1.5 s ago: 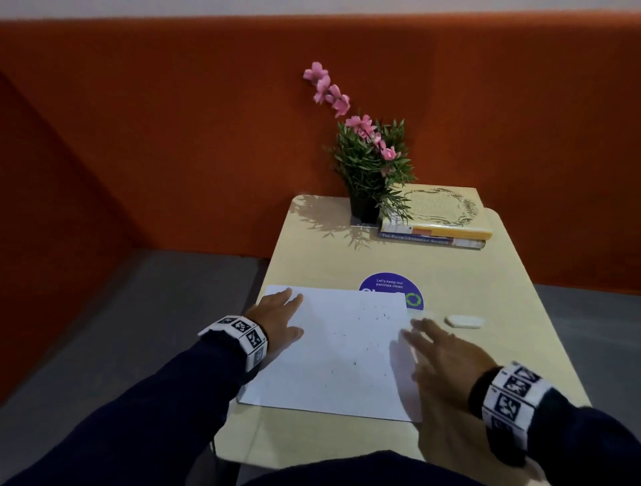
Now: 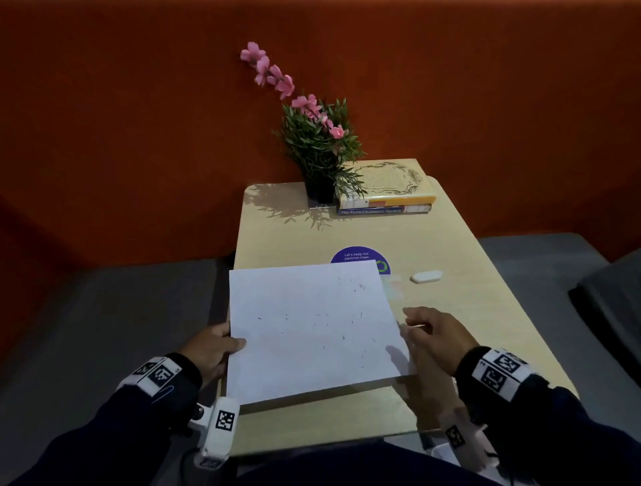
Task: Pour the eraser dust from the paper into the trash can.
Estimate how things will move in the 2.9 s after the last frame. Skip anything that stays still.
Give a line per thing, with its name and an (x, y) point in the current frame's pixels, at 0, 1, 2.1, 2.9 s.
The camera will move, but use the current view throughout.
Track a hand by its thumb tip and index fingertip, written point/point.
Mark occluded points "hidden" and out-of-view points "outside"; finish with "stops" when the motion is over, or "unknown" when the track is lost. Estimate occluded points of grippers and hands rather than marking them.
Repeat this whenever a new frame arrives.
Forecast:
white sheet of paper: (312, 329) outside outside outside
left hand: (243, 345)/(252, 332) outside/(455, 473) outside outside
right hand: (402, 330)/(402, 314) outside outside outside

